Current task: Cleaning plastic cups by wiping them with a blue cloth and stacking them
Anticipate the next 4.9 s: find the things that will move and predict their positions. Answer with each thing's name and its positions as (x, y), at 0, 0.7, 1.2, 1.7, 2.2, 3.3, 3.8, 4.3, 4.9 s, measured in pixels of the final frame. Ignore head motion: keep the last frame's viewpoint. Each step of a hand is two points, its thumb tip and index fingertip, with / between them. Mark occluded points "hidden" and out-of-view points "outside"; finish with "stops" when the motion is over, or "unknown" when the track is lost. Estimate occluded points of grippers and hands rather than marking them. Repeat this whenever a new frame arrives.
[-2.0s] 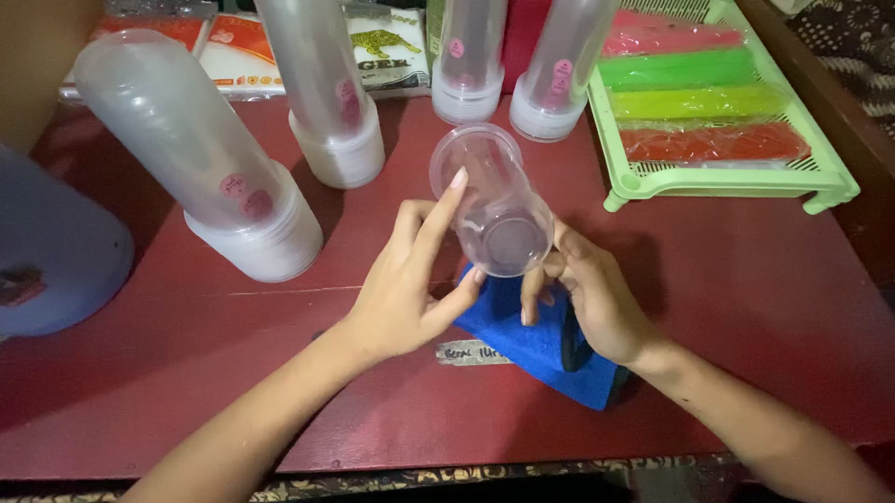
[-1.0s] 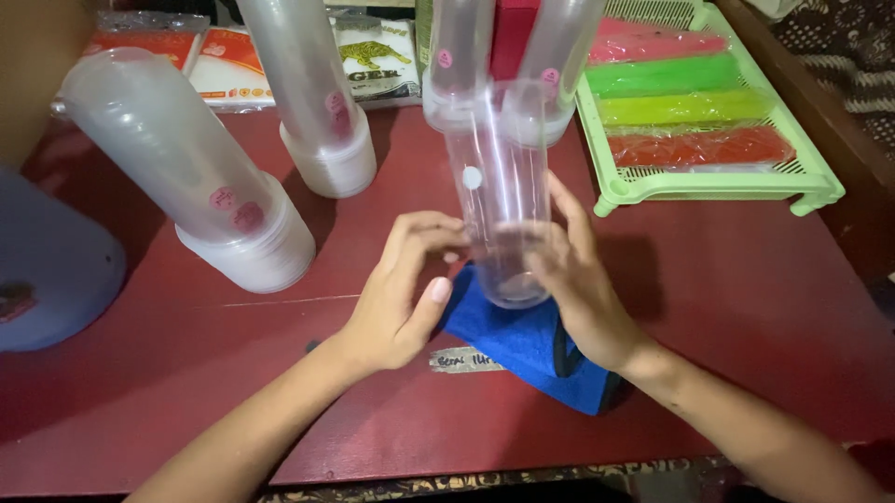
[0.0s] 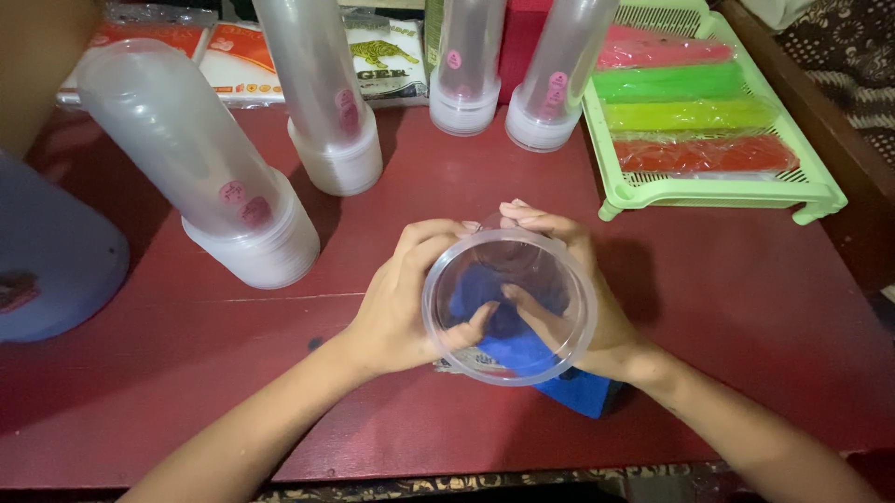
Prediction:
clear plastic cup with pink sticker: (508, 293) (511, 222) (517, 209) (514, 210) (496, 221) outside (291, 6) (299, 32) (301, 36)
left hand: (495, 314)/(463, 239) (469, 288)/(453, 203) (487, 298)/(477, 215) (485, 297)/(476, 217) (463, 262)/(402, 165) (385, 225)/(347, 155) (379, 226)/(349, 152) (386, 224)/(349, 159) (387, 220)/(347, 157)
right hand: (507, 290)/(525, 228) (520, 295)/(534, 189) (616, 225)/(512, 216) (605, 222)/(514, 210) (667, 293)/(506, 208) outside outside (291, 80)/outside (296, 94)/outside

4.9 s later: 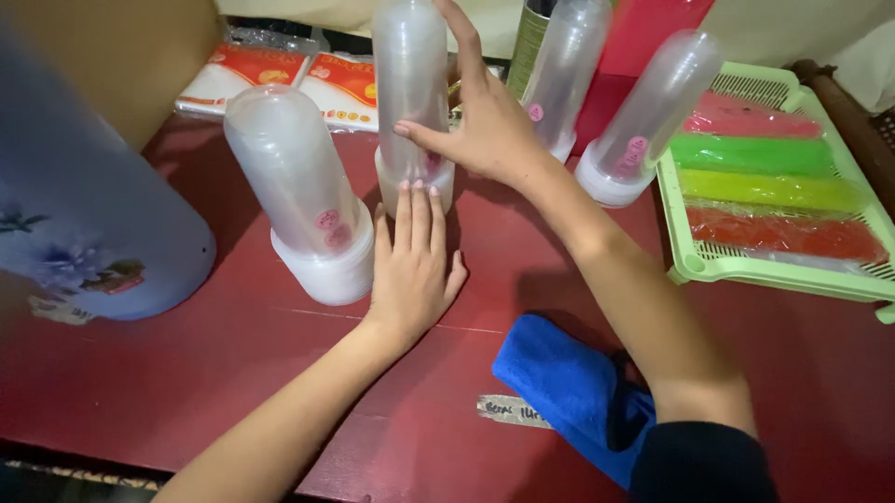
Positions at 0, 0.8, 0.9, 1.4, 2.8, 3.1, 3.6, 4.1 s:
clear plastic cup with pink sticker: hidden hidden (665, 105) (647, 123) (690, 109) (678, 111) outside outside
stack of clear plastic cups: (649, 120) (649, 120) (649, 120) (634, 141) (673, 141) (660, 140) (659, 197) (618, 152)
left hand: (457, 253)/(432, 191) (485, 265)/(467, 202) (517, 281)/(501, 211) (618, 212)/(546, 148) (630, 208)/(626, 187) (592, 180)/(607, 202) (579, 224)/(607, 224) (599, 215)/(557, 174)
right hand: (401, 132)/(443, 4) (656, 70)/(749, 21) (632, 94)/(749, 48) (647, 94)/(696, 86) (707, 66)/(693, 44) (713, 55)/(666, 55) outside outside

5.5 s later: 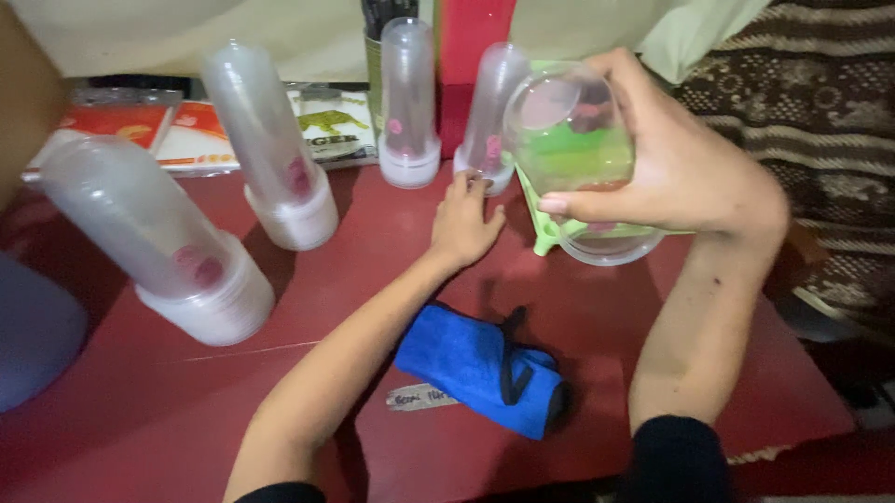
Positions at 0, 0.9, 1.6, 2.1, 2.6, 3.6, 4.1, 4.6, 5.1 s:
clear plastic cup with pink sticker: (580, 156) (295, 106) (351, 281) (372, 312) (402, 326) (404, 329) (416, 352) (415, 346) (414, 353)
blue cloth: (481, 369) (481, 369) (482, 356) (459, 352) (504, 307) (451, 385) (472, 367) (470, 371) (481, 343)
left hand: (502, 210)/(489, 182) (390, 167)/(306, 50) (316, 258)/(371, 271) (338, 275)/(412, 311) (375, 296)/(429, 299) (371, 283)/(435, 307) (399, 308)/(432, 326) (392, 297)/(435, 325) (389, 299)/(433, 318)
right hand: (548, 208)/(563, 89) (442, 134)/(415, 99) (479, 362)/(439, 327) (448, 394)/(436, 332) (507, 316)/(496, 281) (458, 394)/(424, 392) (463, 387)/(451, 373) (465, 410)/(449, 384) (467, 372)/(460, 346)

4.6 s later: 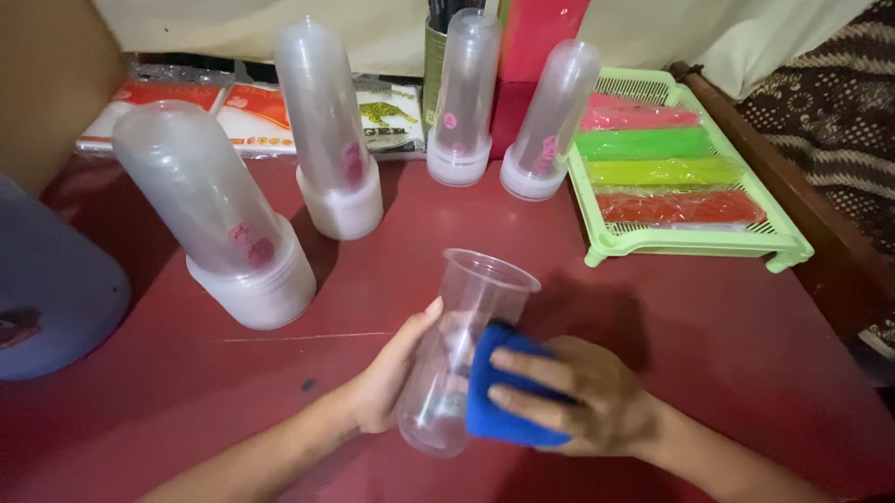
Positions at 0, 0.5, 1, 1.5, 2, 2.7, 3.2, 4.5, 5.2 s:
clear plastic cup with pink sticker: (461, 355) (460, 362) (463, 372) (449, 381) (464, 394) (441, 369) (458, 379) (436, 296) (422, 298)
blue cloth: (517, 387) (530, 356) (495, 435) (507, 394) (522, 377) (486, 439) (503, 447) (519, 381) (498, 409)
left hand: (441, 301)/(482, 334) (438, 304)/(479, 327) (461, 338)/(477, 327) (451, 310)/(463, 334) (448, 329)/(480, 328) (404, 276)/(463, 311) (436, 298)/(480, 322) (371, 273)/(435, 280) (351, 274)/(413, 275)
right hand: (514, 429)/(503, 401) (517, 389)/(518, 361) (507, 479)/(476, 454) (539, 452)/(493, 409) (516, 418)/(510, 380) (502, 457)/(467, 448) outside/(479, 464) (524, 389)/(511, 389) (518, 432)/(486, 408)

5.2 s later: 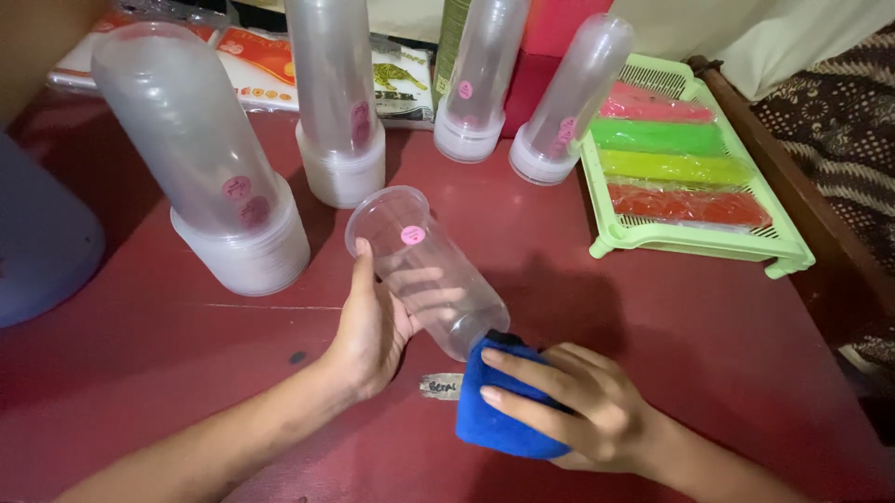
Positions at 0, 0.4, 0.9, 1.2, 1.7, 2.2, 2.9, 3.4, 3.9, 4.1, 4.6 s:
clear plastic cup with pink sticker: (428, 275) (431, 278) (433, 306) (449, 334) (462, 355) (459, 366) (447, 378) (446, 369) (447, 359) (445, 355) (447, 363)
blue cloth: (512, 397) (522, 401) (529, 401) (584, 330) (546, 348) (544, 367) (532, 378) (527, 368) stops
left hand: (357, 243)/(420, 250) (360, 246)/(419, 257) (382, 245)/(455, 295) (417, 269)/(446, 270) (446, 288)/(486, 286) (452, 302)/(487, 301) (464, 307)/(485, 308) (461, 298)/(467, 275) (475, 320)/(470, 274) (460, 299)/(477, 280) (455, 294)/(482, 289)
right hand: (523, 421)/(494, 394) (518, 439)/(505, 397) (547, 444)/(505, 385) (599, 297)/(609, 256) (580, 331)/(573, 257) (577, 345)/(574, 276) (569, 357)/(558, 283) (568, 348)/(557, 277) stops

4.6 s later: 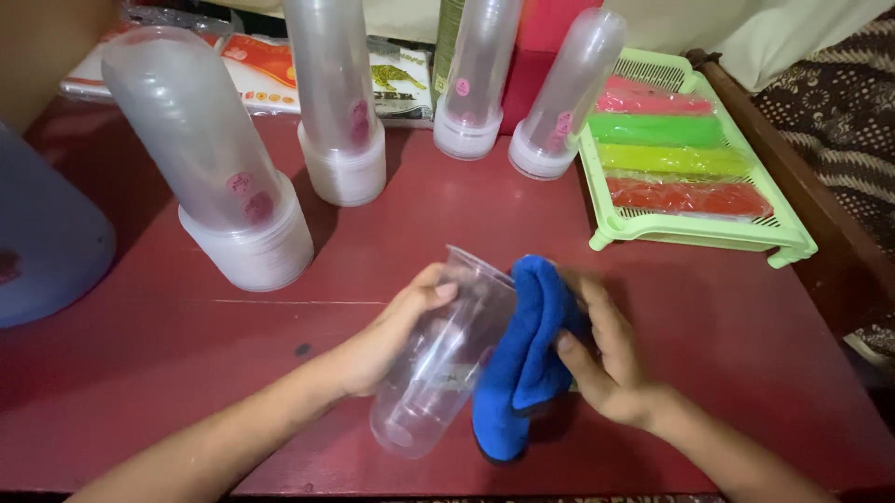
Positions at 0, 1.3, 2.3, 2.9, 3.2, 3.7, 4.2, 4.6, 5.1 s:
clear plastic cup with pink sticker: (445, 355) (426, 358) (421, 370) (434, 312) (465, 289) (490, 260) (491, 261) (489, 260) (484, 252)
blue cloth: (524, 356) (516, 363) (612, 298) (554, 343) stops
left hand: (451, 286)/(478, 282) (431, 261)/(490, 301) (434, 263)/(508, 325) (391, 230)/(456, 243) (421, 243)/(449, 234) (462, 289)/(484, 262) (458, 286)/(483, 262) (457, 285)/(480, 261) (452, 284)/(470, 241)
right hand: (558, 335)/(555, 268) (557, 336)/(546, 277) (660, 300)/(611, 267) (504, 383)/(476, 318) (510, 381)/(522, 273) (509, 373)/(532, 294) (504, 379)/(531, 298) (505, 379)/(529, 297) (504, 376)/(516, 304)

